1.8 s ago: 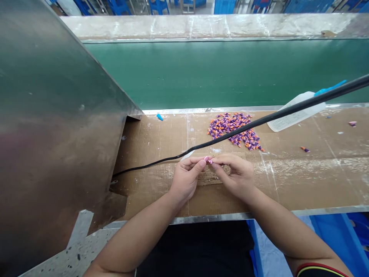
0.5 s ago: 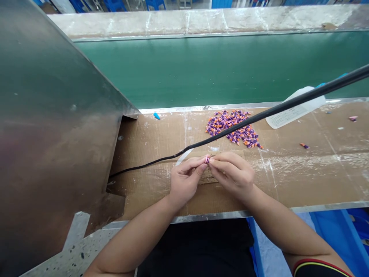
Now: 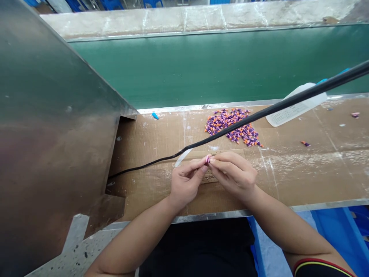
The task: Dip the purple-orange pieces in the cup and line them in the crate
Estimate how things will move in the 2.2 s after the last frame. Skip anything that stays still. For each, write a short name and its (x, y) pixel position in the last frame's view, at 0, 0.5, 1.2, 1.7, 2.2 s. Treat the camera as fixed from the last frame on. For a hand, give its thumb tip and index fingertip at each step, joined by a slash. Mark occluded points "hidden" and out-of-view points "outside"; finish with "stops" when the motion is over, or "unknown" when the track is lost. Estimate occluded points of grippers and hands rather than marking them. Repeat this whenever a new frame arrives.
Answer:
small pink piece: (207, 159) (207, 160) (206, 163) (295, 158) hidden
purple-orange piece: (208, 162) (209, 162) (208, 166) (303, 160) hidden
right hand: (211, 163)/(207, 166) (211, 163)/(207, 165) (211, 165)/(206, 166) (293, 163)/(294, 161) (277, 205)/(278, 211)

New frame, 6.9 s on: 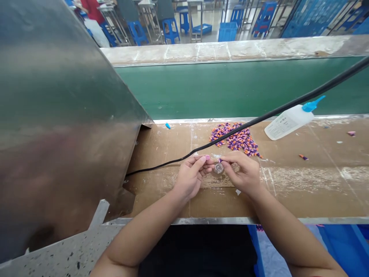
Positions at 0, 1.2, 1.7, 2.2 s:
small pink piece: (208, 158) (213, 162) (215, 162) (251, 163)
purple-orange piece: (220, 161) (214, 164) (216, 164) (254, 164)
left hand: (210, 158)/(209, 159) (212, 165)/(214, 163) (216, 169)/(216, 162) (207, 168)/(204, 151)
right hand: (222, 162)/(218, 163) (214, 166)/(214, 168) (216, 166)/(215, 167) (252, 162)/(249, 165)

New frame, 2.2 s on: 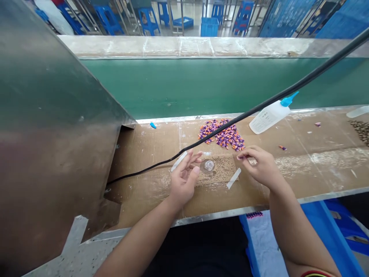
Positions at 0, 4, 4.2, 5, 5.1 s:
small pink piece: hidden hidden (138, 248) (193, 160) (194, 160)
right hand: (240, 157)/(237, 159) (215, 155)/(211, 157) (215, 161)/(209, 164) (211, 161)/(207, 163) (214, 158)/(208, 159)

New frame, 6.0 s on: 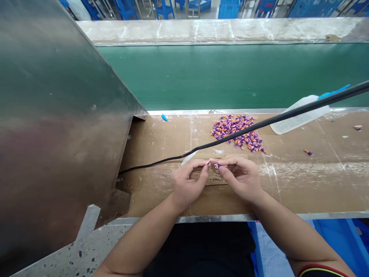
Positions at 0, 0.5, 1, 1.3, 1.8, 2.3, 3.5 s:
small pink piece: (209, 163) (206, 162) (209, 161) (209, 161) (211, 164) (211, 165) (216, 159)
left hand: (206, 166)/(209, 165) (206, 163)/(210, 163) (209, 161)/(207, 162) (211, 163)/(209, 163) (211, 166)/(213, 167) (210, 169)/(214, 168) (214, 172)/(213, 157)
right hand: (218, 168)/(215, 166) (215, 168)/(211, 167) (215, 165)/(210, 166) (214, 164)/(209, 165) (214, 168)/(210, 168) (214, 168)/(211, 172) (222, 161)/(218, 161)

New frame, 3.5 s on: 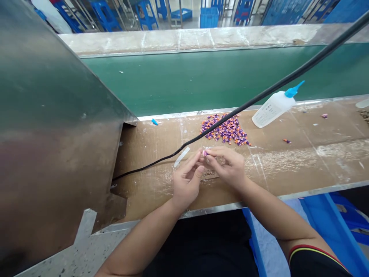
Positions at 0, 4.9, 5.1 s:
small pink piece: hidden (151, 224) (192, 179)
left hand: (203, 165)/(201, 152) (147, 224)/(152, 221) (192, 177)/(194, 179)
right hand: (210, 154)/(205, 155) (217, 152)/(212, 153) (219, 148)/(217, 150)

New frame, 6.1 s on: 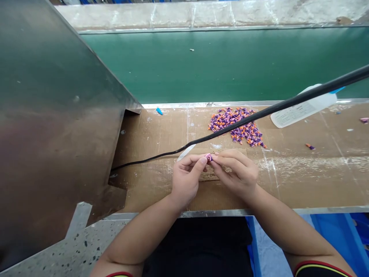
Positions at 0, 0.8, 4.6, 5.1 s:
left hand: (209, 158)/(209, 158) (209, 168)/(218, 159) unknown
right hand: (213, 161)/(209, 159) (216, 163)/(214, 164) (236, 124)/(232, 122) (237, 129)/(233, 128)

